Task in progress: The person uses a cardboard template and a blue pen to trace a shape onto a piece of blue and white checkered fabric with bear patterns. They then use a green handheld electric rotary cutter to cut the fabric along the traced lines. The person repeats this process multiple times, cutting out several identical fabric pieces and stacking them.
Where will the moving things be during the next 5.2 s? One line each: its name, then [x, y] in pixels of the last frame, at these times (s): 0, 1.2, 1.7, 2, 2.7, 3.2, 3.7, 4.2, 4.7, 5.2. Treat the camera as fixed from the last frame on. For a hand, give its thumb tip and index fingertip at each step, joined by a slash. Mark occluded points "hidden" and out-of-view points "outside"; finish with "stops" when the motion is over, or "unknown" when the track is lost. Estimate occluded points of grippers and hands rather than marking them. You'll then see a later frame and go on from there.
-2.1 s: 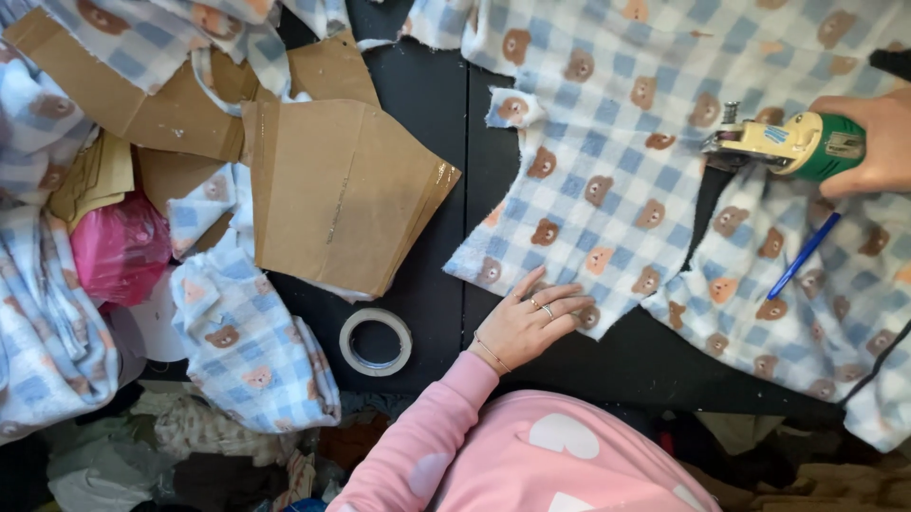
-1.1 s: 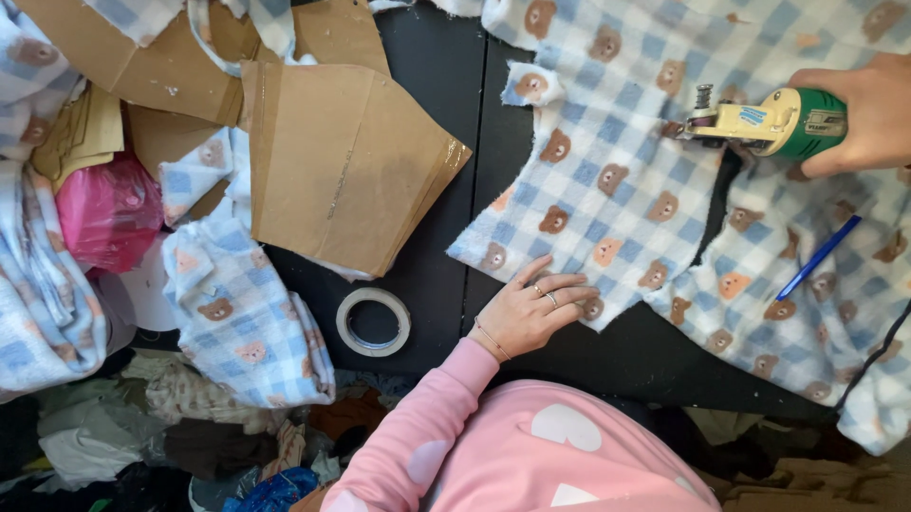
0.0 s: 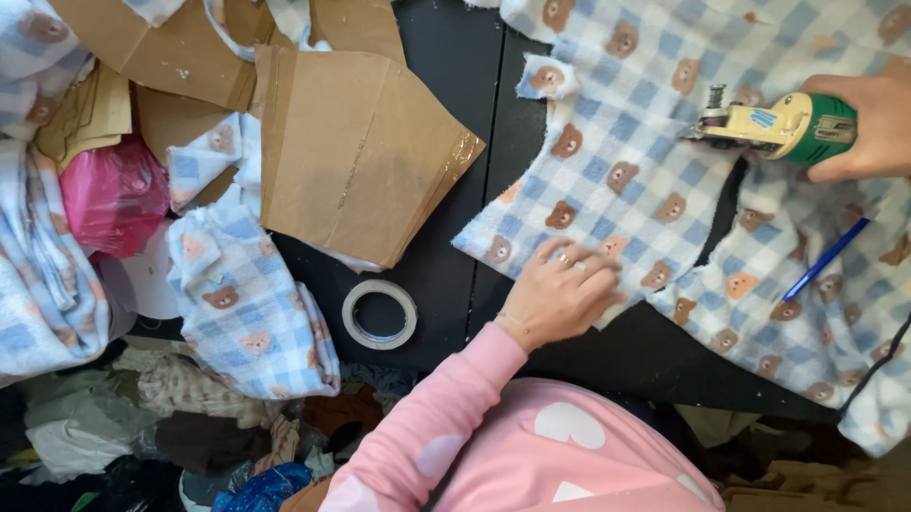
green electric rotary cutter: [790, 127] [773, 130] [744, 121] [746, 119] [722, 118] [697, 119] [658, 109] [627, 100] [606, 86] [632, 90]
left hand: [614, 292]/[608, 280] [654, 214]/[677, 163] [657, 217]/[680, 172] [654, 212]/[680, 167] [658, 211]/[681, 172] [657, 215]/[676, 177] [657, 209]/[671, 172] stops
right hand: [811, 180]/[795, 113] [799, 179]/[786, 111] [777, 172]/[764, 98] [782, 170]/[765, 99] [754, 169]/[744, 98] [729, 167]/[720, 94] [692, 158]/[677, 84] [661, 146]/[659, 80] [637, 134]/[630, 71] [636, 152]/[646, 67]

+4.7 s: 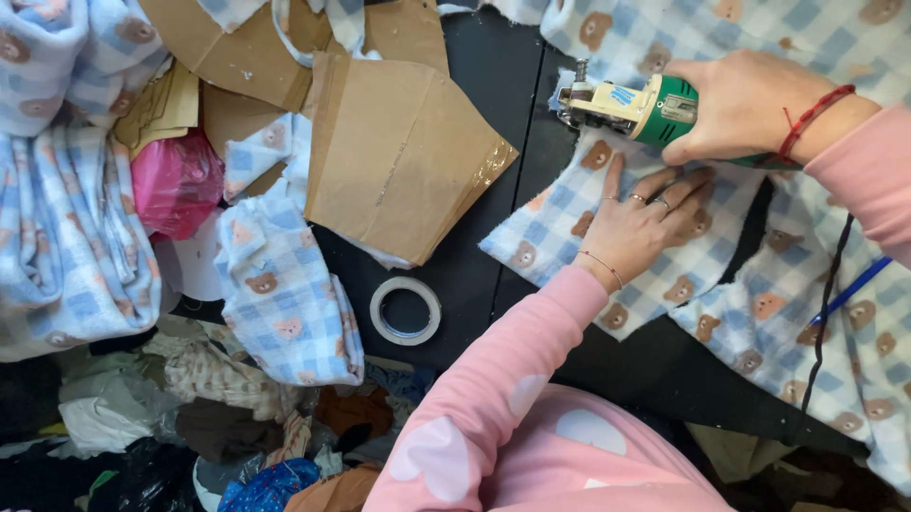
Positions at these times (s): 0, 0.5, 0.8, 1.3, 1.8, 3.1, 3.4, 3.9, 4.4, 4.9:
green electric rotary cutter: [643, 108] [672, 113] [837, 235] [724, 393] [686, 393] [678, 382] [679, 379] [684, 392] [671, 378] [668, 373]
large bear-print checkered fabric sheet: [826, 43] [826, 43] [826, 43] [869, 181] [787, 248] stops
sleeve-shaped bear-print fabric piece: [605, 216] [605, 216] [626, 234] [643, 230] [635, 222] stops
left hand: [683, 229]/[708, 187] [684, 235]/[707, 193] [691, 203]/[701, 167] [657, 85]/[660, 60] [568, 341]/[595, 326] [568, 339]/[584, 332] stops
right hand: [671, 156]/[669, 95] [671, 173]/[687, 93] [786, 279]/[832, 203] [704, 419]/[736, 378] [672, 424]/[702, 382] [664, 412]/[691, 369] [667, 413]/[696, 369] [671, 425]/[705, 380] [660, 408]/[687, 365] [656, 405]/[686, 364]

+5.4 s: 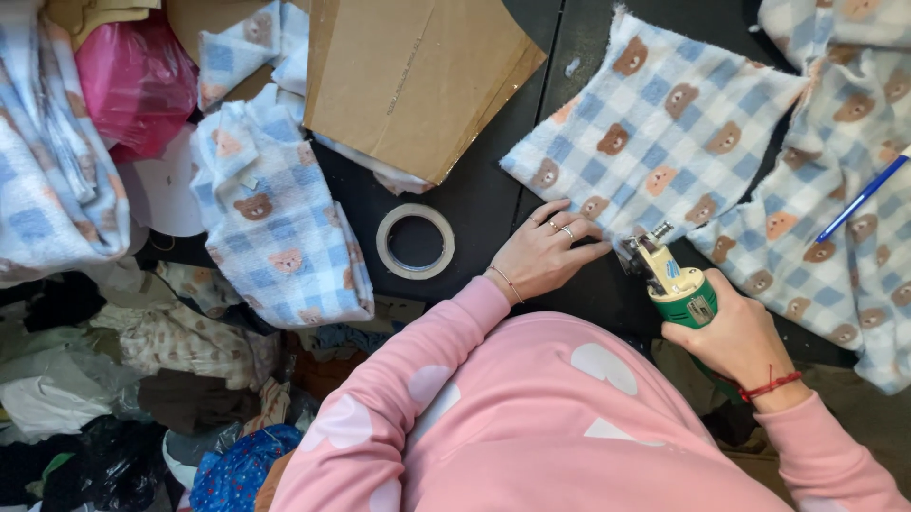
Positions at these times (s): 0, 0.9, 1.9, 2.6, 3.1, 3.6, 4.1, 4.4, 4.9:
green electric rotary cutter: [680, 294] [711, 339] [664, 288] [656, 276] [644, 253] [631, 231] [616, 204] [608, 189] [602, 175]
sleeve-shaped bear-print fabric piece: [656, 139] [658, 143] [647, 129] [646, 136] [648, 135] [648, 135] [647, 128] [647, 122] [648, 112]
left hand: [582, 253]/[607, 246] [602, 259]/[611, 244] [600, 257]/[605, 253] [592, 267]/[602, 265] [588, 270]/[600, 269] [587, 270]/[600, 270] [586, 272]/[599, 271] [583, 272]/[600, 271] [578, 277]/[594, 277]
right hand: [667, 323]/[697, 284] [695, 368]/[725, 326] [645, 323]/[682, 288] [639, 308]/[674, 272] [630, 288]/[658, 237] [620, 269]/[652, 220] [606, 244]/[639, 172] [600, 231]/[631, 175] [594, 217]/[627, 168]

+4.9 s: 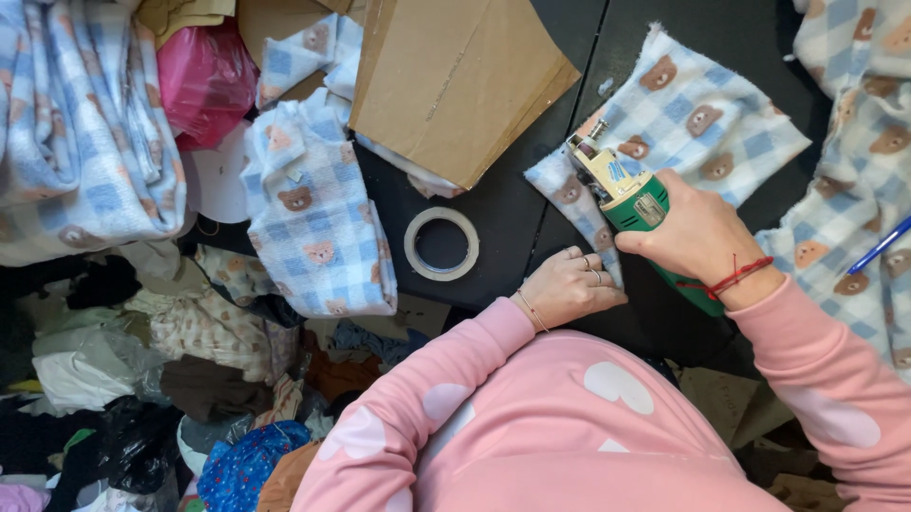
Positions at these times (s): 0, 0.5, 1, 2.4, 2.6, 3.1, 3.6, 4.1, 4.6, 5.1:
green electric rotary cutter: [631, 199] [651, 241] [713, 351] [597, 382] [588, 375] [577, 355] [582, 372] [583, 349] [584, 327] [586, 310]
sleeve-shaped bear-print fabric piece: [679, 139] [684, 133] [674, 176] [658, 239] [652, 235] [644, 235] stops
thin fabric scrap strip: [572, 206] [493, 160] [492, 160] [482, 255] [532, 271] [532, 286] [533, 281] [534, 282] stops
left hand: [604, 298]/[620, 299] [422, 168]/[418, 164] [615, 249]/[643, 240] [548, 301]/[554, 278] [540, 306]/[542, 292] [537, 307]/[545, 293] [531, 306]/[544, 293] stops
right hand: [622, 239]/[656, 193] [645, 281]/[663, 228] [699, 375]/[724, 321] [571, 394]/[605, 383] [561, 383]/[598, 376] [548, 358]/[584, 359] [553, 376]/[591, 371] [554, 354]/[595, 357] [555, 335]/[596, 332] [554, 317]/[597, 299]

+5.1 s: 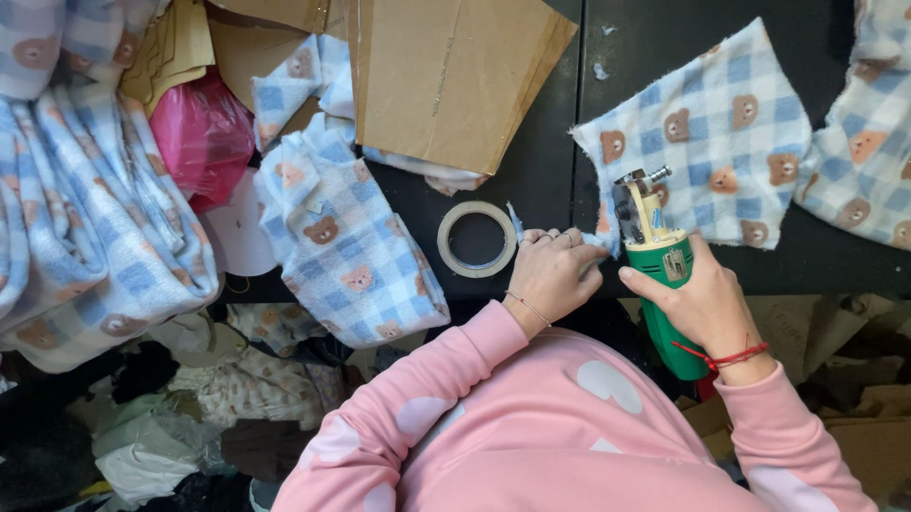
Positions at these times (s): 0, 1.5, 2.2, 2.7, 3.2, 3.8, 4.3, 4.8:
green electric rotary cutter: [659, 256] [645, 188] [646, 158] [862, 133] outside hidden hidden hidden
sleeve-shaped bear-print fabric piece: [702, 151] [715, 133] [731, 121] [731, 121] [703, 139] [637, 117] [643, 108] [376, 110]
thin fabric scrap strip: [601, 239] [603, 235] [599, 294] [217, 383] hidden hidden hidden hidden
long folded bear-print fabric piece: [349, 239] [349, 239] [349, 239] [349, 239] [349, 239] [349, 239] [330, 236] [380, 339]
left hand: [593, 269]/[599, 256] [589, 270]/[598, 260] [565, 326]/[591, 317] [241, 378]/[188, 386] [630, 234]/[654, 204] [467, 228]/[455, 203] [311, 196]/[271, 206] [414, 492]/[396, 459]
right hand: [627, 272]/[666, 242] [613, 205]/[648, 182] [618, 182]/[645, 155] unknown

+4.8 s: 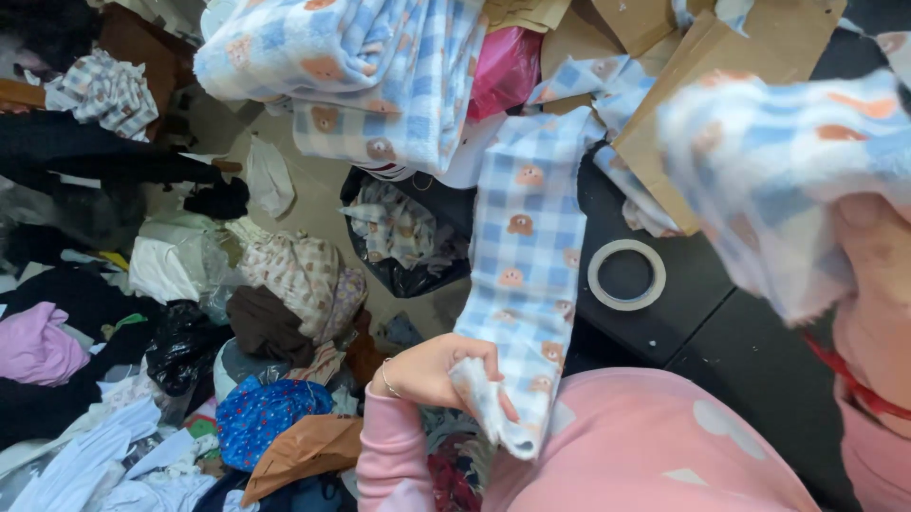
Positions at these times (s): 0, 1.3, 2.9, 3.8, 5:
sleeve-shaped bear-print fabric piece: [776, 171] [529, 202] [569, 175] stops
long folded bear-print fabric piece: [520, 299] [514, 320] outside outside outside
tan cardboard sleeve template: [690, 85] [690, 85] [690, 85] outside [822, 39]
left hand: [486, 419]/[488, 386] [503, 331]/[505, 295] outside [672, 62]/[673, 37] [367, 200]/[364, 194]
right hand: [805, 220]/[781, 173] [528, 287]/[536, 264] [741, 250]/[722, 246] [844, 328]/[855, 325] [821, 58]/[830, 46]

